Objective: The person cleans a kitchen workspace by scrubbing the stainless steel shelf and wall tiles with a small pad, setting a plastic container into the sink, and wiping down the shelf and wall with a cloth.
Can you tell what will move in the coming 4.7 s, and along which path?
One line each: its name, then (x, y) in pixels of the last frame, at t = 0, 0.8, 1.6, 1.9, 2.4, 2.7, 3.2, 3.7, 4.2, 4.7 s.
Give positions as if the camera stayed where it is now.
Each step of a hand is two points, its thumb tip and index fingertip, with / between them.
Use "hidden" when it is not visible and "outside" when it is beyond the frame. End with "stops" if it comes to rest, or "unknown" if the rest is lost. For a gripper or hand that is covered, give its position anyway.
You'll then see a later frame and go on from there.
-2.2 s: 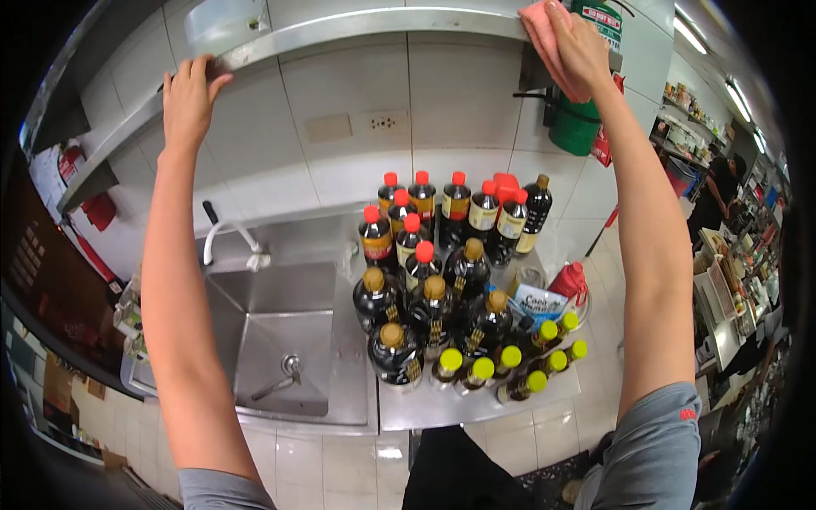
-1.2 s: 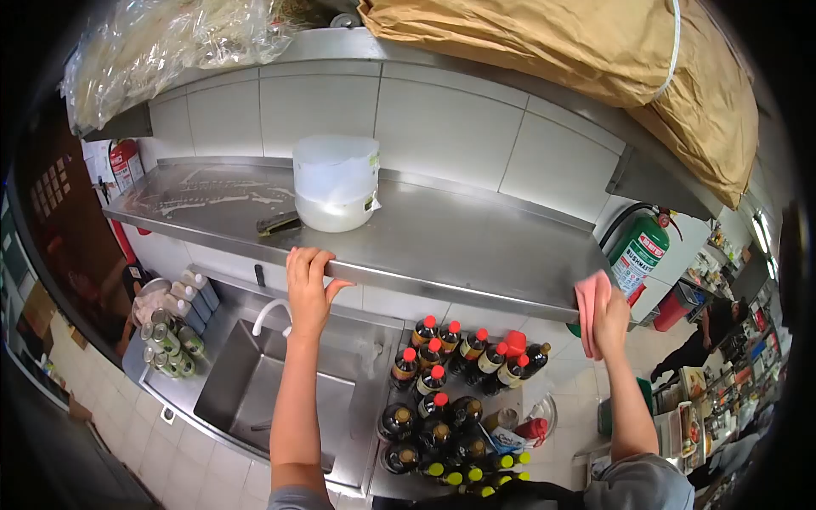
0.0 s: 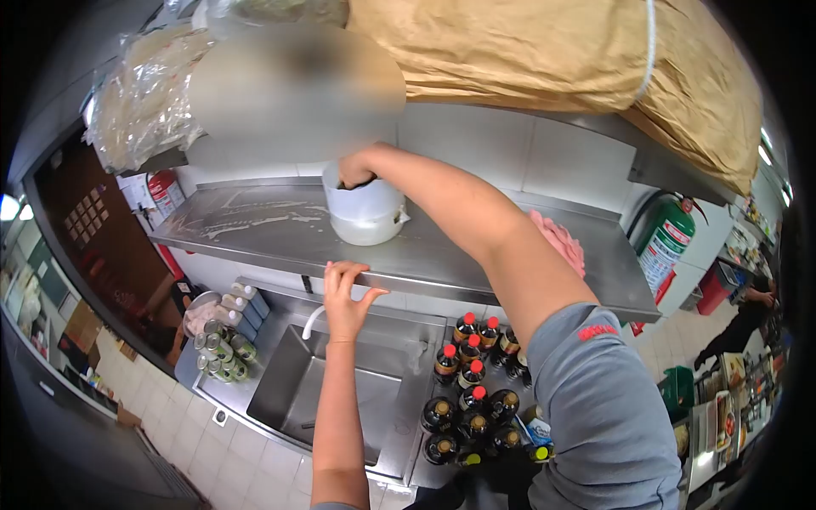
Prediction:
dark scouring pad: (354, 182) hidden (429, 242) (474, 257) (608, 255) (620, 270) (646, 309) (547, 301) (604, 316) (624, 313)
right hand: (353, 189)/(350, 189) (373, 156)/(362, 158) (431, 251)/(437, 240) (482, 273)/(485, 260) (612, 238)/(607, 233) (614, 280)/(620, 254) (647, 312)/(649, 303) (560, 306)/(556, 299) (611, 320)/(607, 315) (630, 326)/(634, 316)

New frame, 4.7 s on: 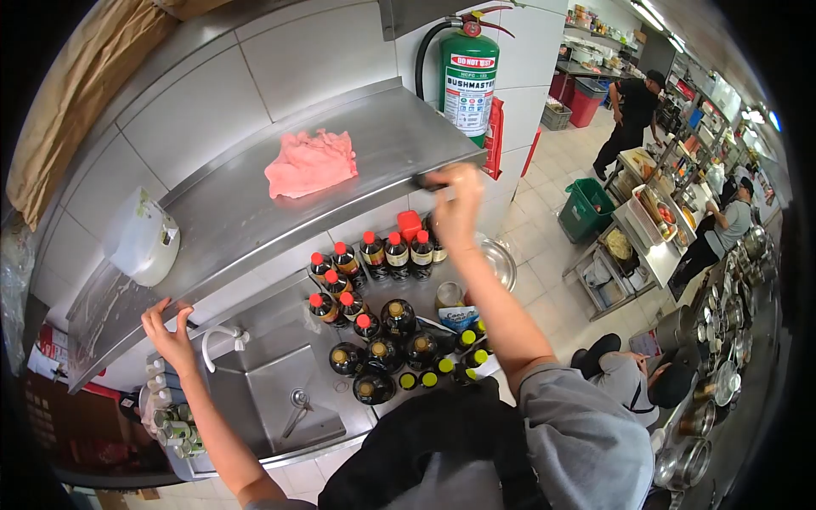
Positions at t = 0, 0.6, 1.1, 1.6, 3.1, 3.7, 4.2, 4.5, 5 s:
dark scouring pad: (427, 181) (469, 170) (480, 162) (449, 176) (455, 167) (464, 162) (364, 212) (414, 187) (374, 202)
left hand: (187, 307)/(164, 302) (187, 307)/(165, 302) (316, 248)/(302, 213) (326, 232)/(310, 213) (327, 232)/(308, 217) (325, 232)/(308, 216) (324, 236)/(306, 217) (291, 252)/(271, 234) (290, 248)/(269, 233)
right hand: (443, 191)/(437, 179) (477, 174)/(479, 164) (482, 158)/(491, 162) (455, 169)/(465, 174) (464, 162)/(473, 164) (465, 159)/(475, 160) (385, 214)/(375, 209) (427, 191)/(423, 184) (399, 203)/(394, 195)

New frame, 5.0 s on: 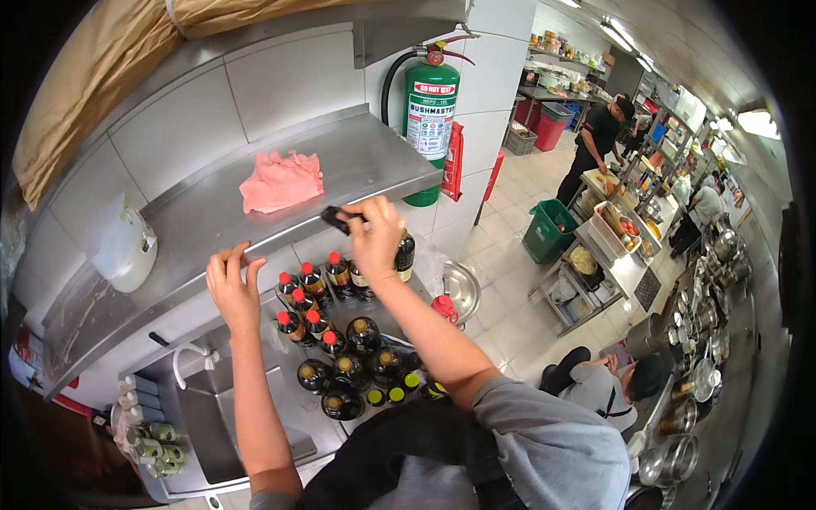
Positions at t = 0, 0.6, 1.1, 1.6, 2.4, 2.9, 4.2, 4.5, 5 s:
dark scouring pad: (338, 218) (370, 210) (355, 214) (270, 256) (262, 255) (283, 246) (328, 222) (272, 252) (321, 226)
left hand: (262, 258)/(243, 243) (237, 274)/(218, 259) stops
right hand: (361, 219)/(356, 211) (385, 213)/(375, 204) (370, 225)/(358, 213) (288, 254)/(276, 250) (281, 253)/(270, 251) (301, 244)/(291, 242) (345, 222)/(333, 218) (290, 249)/(280, 247) (336, 229)/(324, 225)

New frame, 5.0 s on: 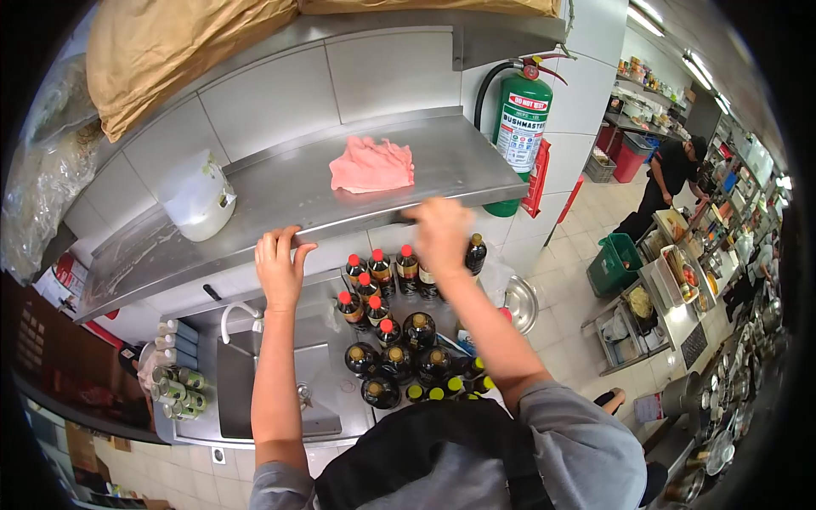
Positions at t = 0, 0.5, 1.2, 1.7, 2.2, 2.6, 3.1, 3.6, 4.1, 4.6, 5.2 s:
pink cleaning cloth: (372, 166) (372, 166) (372, 166) (372, 166) (372, 166) (372, 166) (372, 166) (372, 166) (368, 165) (334, 220) (588, 177)
dark scouring pad: (408, 215) (481, 199) (492, 203) (524, 196) (527, 215) (505, 200) (525, 192) (357, 214) (267, 209) stops
right hand: (422, 221)/(411, 215) (495, 204)/(491, 199) (503, 196)/(509, 200) (525, 189)/(530, 197) (529, 209)/(535, 216) (507, 194)/(516, 201) (524, 184)/(530, 191) (362, 217)/(368, 210) (365, 174)/(363, 159) (342, 245)/(337, 212) (595, 177)/(602, 169)

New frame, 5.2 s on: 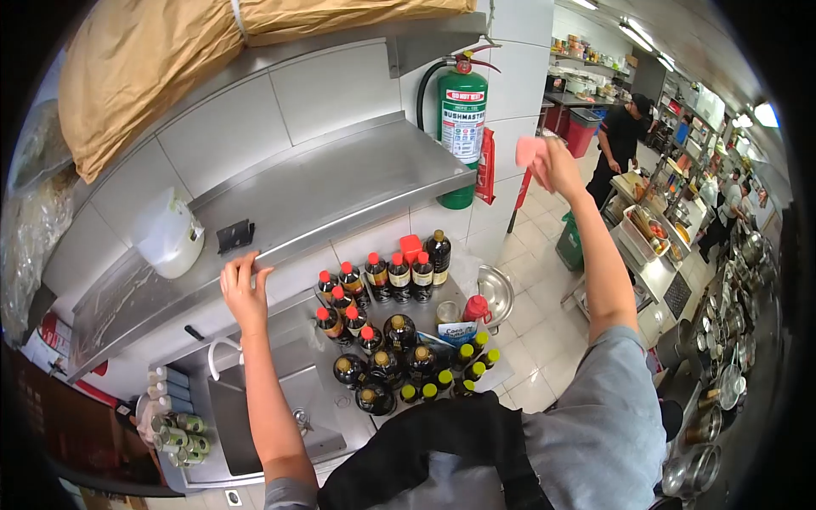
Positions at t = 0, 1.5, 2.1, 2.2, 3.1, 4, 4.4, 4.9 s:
pink cleaning cloth: (532, 153) (288, 189) (308, 77) (212, 119) (356, 60) (339, 156) stops
dark scouring pad: (235, 236) (235, 236) (235, 236) (235, 236) (235, 236) (237, 177) (271, 74) (266, 106)
right hand: (538, 152)/(543, 143) (292, 190)/(291, 181) (289, 82)/(296, 70) (213, 122)/(212, 110) (344, 57)/(346, 54) (241, 170)/(234, 160) (284, 77)/(271, 69) (268, 140)/(260, 112)

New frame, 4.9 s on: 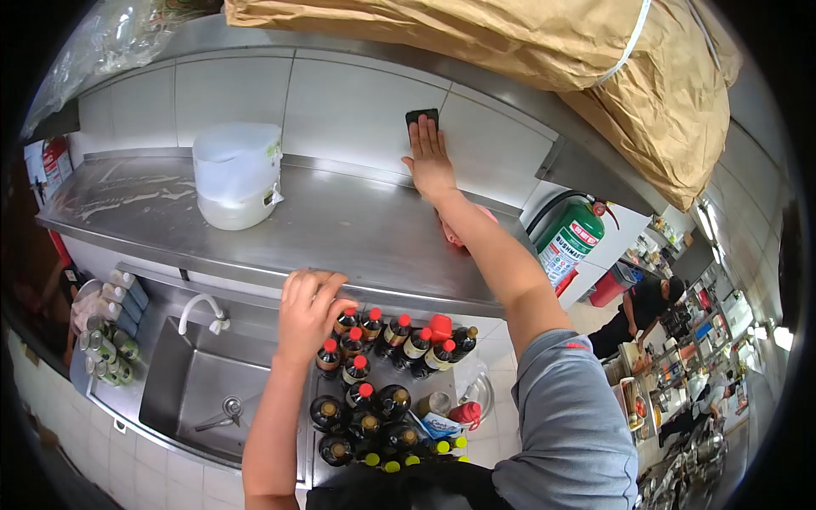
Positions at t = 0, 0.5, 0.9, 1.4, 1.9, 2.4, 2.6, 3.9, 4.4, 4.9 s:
pink cleaning cloth: (459, 227) (459, 227) (459, 227) (459, 227) (459, 227) (459, 227) (459, 227) (459, 227) (472, 226) (484, 226)
dark scouring pad: (422, 122) (427, 89) (436, 94) (451, 130) (450, 136) (430, 137) (454, 124) (425, 82) (401, 89) (301, 168)
left hand: (355, 306)/(340, 280) (356, 304)/(341, 280) (355, 305)/(341, 281) (348, 304)/(340, 280) (307, 299)/(301, 276) (306, 300)/(299, 276) (308, 299)/(299, 275) stops
right hand: (401, 156)/(414, 124) (413, 107)/(431, 80) (421, 113)/(440, 86) (436, 152)/(450, 123) (431, 145)/(454, 121) (424, 153)/(439, 128) (447, 141)/(459, 114) (423, 102)/(430, 75) (393, 108)/(399, 80) (481, 224)/(475, 223)

